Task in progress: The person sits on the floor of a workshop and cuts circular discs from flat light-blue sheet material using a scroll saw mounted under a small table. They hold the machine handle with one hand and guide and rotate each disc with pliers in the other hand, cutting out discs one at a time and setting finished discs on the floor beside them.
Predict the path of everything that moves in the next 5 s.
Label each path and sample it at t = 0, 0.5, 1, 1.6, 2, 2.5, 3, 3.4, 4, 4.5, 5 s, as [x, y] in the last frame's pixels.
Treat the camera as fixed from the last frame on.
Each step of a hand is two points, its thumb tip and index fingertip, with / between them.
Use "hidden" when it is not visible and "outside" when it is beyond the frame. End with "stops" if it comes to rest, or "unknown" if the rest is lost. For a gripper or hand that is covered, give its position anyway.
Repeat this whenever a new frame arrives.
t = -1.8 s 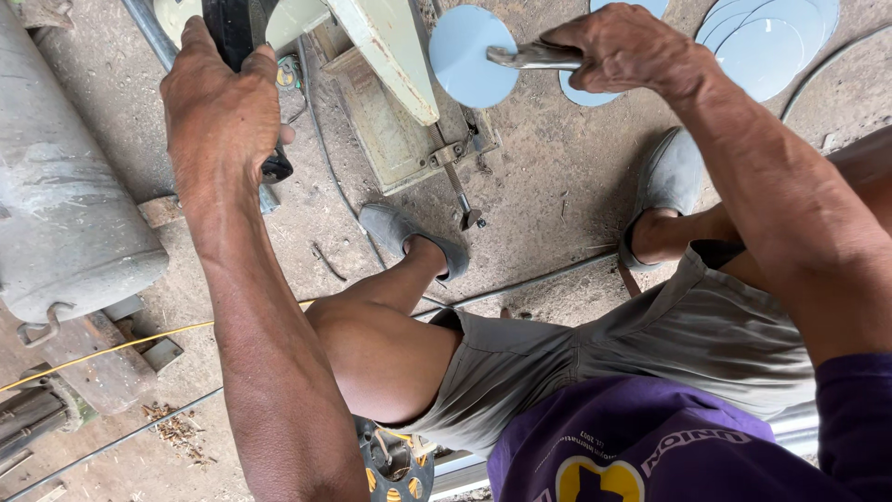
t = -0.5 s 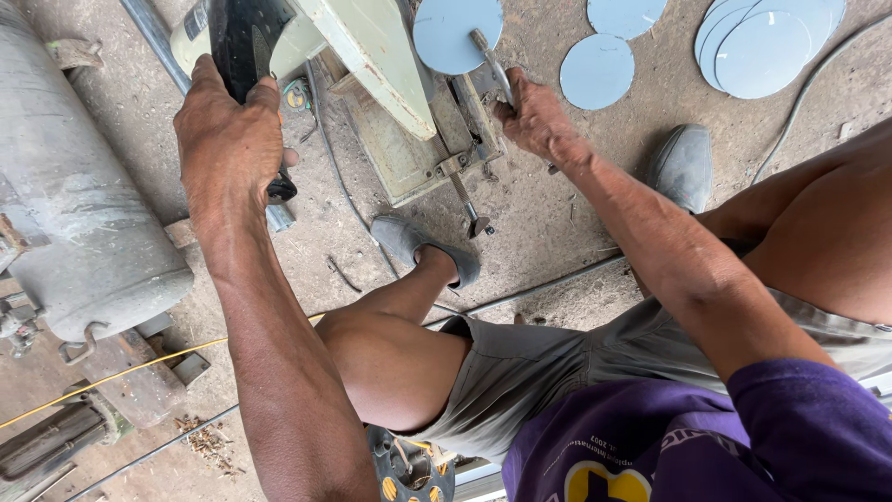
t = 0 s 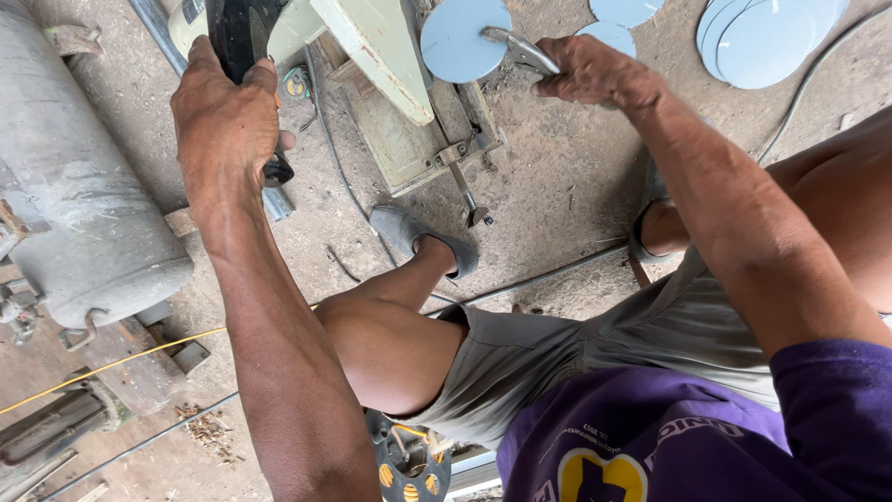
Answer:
light-blue metal disc: [464, 39] outside outside [504, 16] [468, 44] [442, 55] [442, 64] [454, 67] [464, 43] [462, 36] [466, 26]
silver locking pliers: [532, 54] [642, 14] [642, 107] [531, 105] [470, 116] [448, 120] [455, 134] [480, 128] [494, 96] [523, 59] [533, 43]
left hand: [266, 67]/[213, 40] [273, 56]/[250, 58] [276, 58]/[248, 53] [275, 54]/[243, 46] [274, 61]/[241, 48] [260, 73]/[249, 63] [262, 77]/[243, 58] [263, 75]/[237, 54] [266, 75]/[225, 48] [266, 67]/[227, 42] [267, 63]/[219, 36]
right hand: [537, 91]/[541, 77] [625, 54]/[628, 30] [640, 128]/[626, 110] [518, 125]/[527, 105] [492, 90]/[473, 112] [429, 134]/[448, 120] [455, 137]/[456, 147] [483, 121]/[483, 135] [490, 126]/[498, 118] [543, 91]/[534, 64] [555, 72]/[542, 46]

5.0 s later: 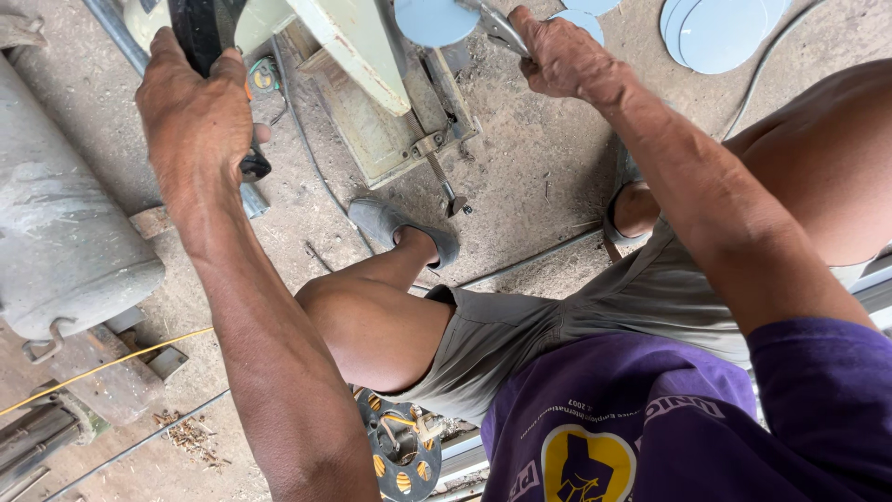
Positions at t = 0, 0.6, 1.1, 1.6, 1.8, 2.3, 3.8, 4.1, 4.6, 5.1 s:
light-blue metal disc: [436, 14] outside [544, 185] [551, 211] [555, 198] [569, 171] [554, 252] [517, 232] [519, 207] [453, 57]
silver locking pliers: [505, 31] [615, 101] [640, 264] [648, 292] [645, 283] [652, 273] [601, 266] [604, 266] [600, 273] [485, 127]
left hand: [234, 56]/[180, 28] [167, 34]/[148, 19] [506, 166]/[493, 118] [470, 176]/[479, 171] [489, 187]/[494, 175] [464, 185]/[483, 160] [553, 242]/[547, 221] [498, 213]/[508, 186] [437, 168]/[441, 153] [177, 12]/[130, 7]
right hand: [527, 61]/[513, 34] [613, 127]/[607, 108] [694, 282]/[613, 257] [711, 317]/[614, 285] [701, 306]/[616, 275] [711, 291]/[626, 263] [612, 293]/[625, 255] [613, 296]/[627, 259] [608, 309]/[608, 276] [483, 151]/[493, 119]

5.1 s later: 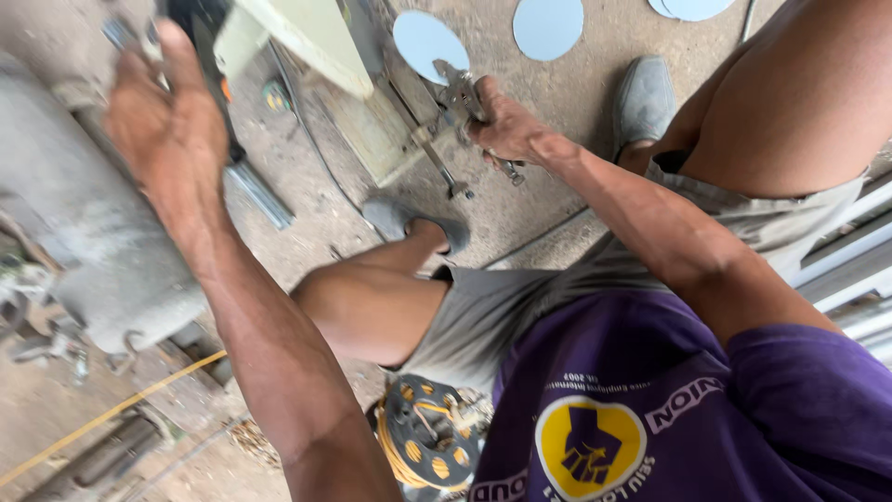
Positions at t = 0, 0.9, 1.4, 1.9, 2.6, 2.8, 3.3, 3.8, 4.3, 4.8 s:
light-blue metal disc: [431, 47] [399, 63] [390, 52] [450, 11] [399, 11] [411, 31] [409, 26] [410, 45] [415, 22] [431, 11]
silver locking pliers: [471, 109] [472, 106] [456, 94] [491, 68] [443, 64] [469, 66] [457, 92] [477, 107] [467, 84] [454, 84]
left hand: [166, 38]/[136, 42] [202, 71]/[215, 87] [211, 68]/[226, 84] [200, 53]/[233, 85] [195, 52]/[215, 75] [198, 48]/[220, 74] [204, 42]/[222, 68] stops
right hand: [472, 132]/[478, 100] [480, 123]/[462, 107] [461, 115]/[450, 99] [485, 90]/[479, 64] [438, 84]/[428, 52] [478, 96]/[464, 69] [460, 127]/[462, 99] [493, 149]/[489, 118] [465, 119]/[466, 98] [442, 112]/[446, 104]

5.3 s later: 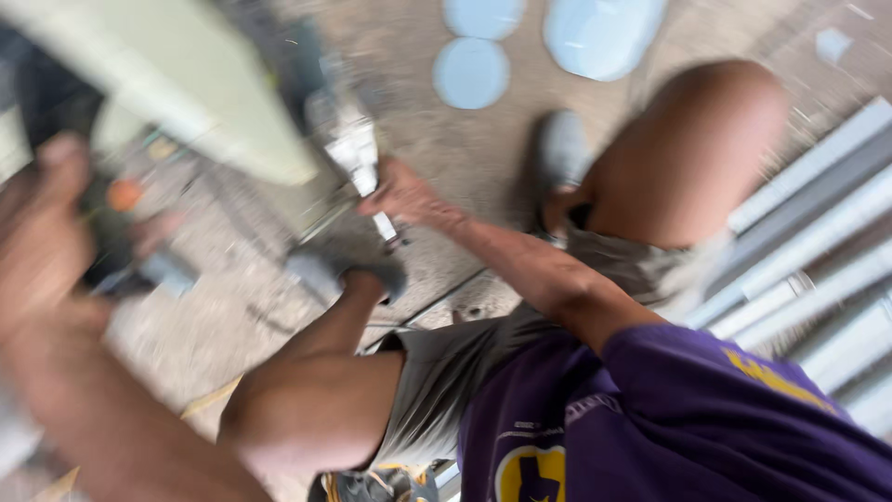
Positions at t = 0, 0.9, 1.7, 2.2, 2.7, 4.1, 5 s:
light-blue metal disc: [307, 72] [305, 68] [306, 115] [360, 83] [321, 108] outside [396, 213]
silver locking pliers: [355, 156] [339, 148] [368, 148] [417, 125] [393, 162] [521, 85] [509, 242]
left hand: [97, 201]/[99, 174] [54, 182]/[79, 182] [51, 184]/[63, 181] [62, 135]/[93, 152] [69, 132]/[102, 152] unknown
right hand: [356, 208]/[363, 166] [344, 166]/[348, 157] [402, 169]/[406, 142] [417, 163]/[410, 138] [385, 185]/[385, 169] [522, 111]/[519, 97] [561, 271]/[493, 247]

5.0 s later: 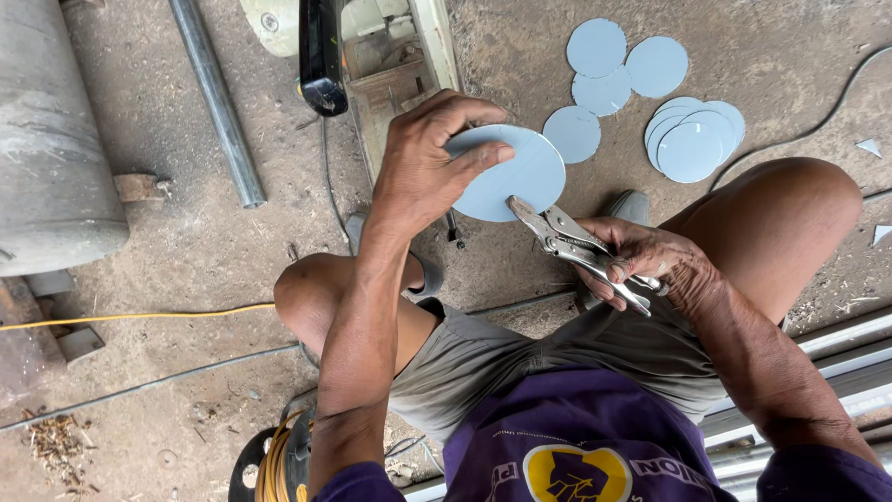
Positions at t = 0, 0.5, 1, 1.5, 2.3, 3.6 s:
light-blue metal disc: [505, 173] [495, 185] [500, 158] [498, 103] [474, 101] [485, 94]
silver locking pliers: [576, 247] [574, 255] [577, 216] [522, 165] [489, 154] [510, 167]
left hand: [504, 149]/[494, 124] [480, 133]/[485, 123] [487, 152]/[483, 119] [312, 66]/[256, 29] [302, 11]/[305, 42] [308, 9]/[307, 26]
right hand: [617, 279]/[554, 252] [615, 282]/[554, 263] [574, 263]/[560, 219] [515, 194]/[518, 175] [480, 182]/[485, 165] [498, 185]/[497, 171]

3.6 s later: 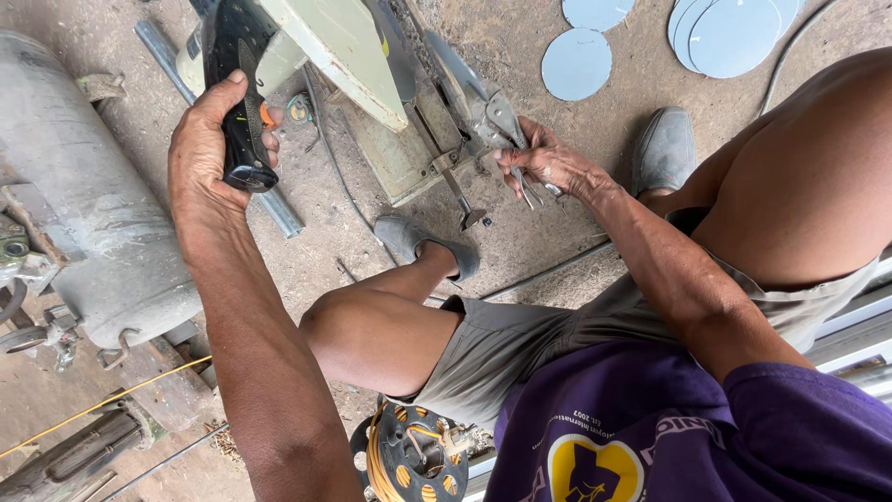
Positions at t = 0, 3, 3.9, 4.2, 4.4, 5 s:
light-blue metal disc: [454, 66] [512, 3] [543, 242] [549, 187] [556, 158] [586, 105]
silver locking pliers: [506, 134] [586, 108] [628, 305] [624, 253] [629, 224] [628, 196]
right hand: [496, 159]/[495, 142] [584, 140]/[586, 133] [661, 346]/[614, 316] [613, 302]/[606, 256] [610, 272]/[619, 218] [612, 237]/[639, 187]

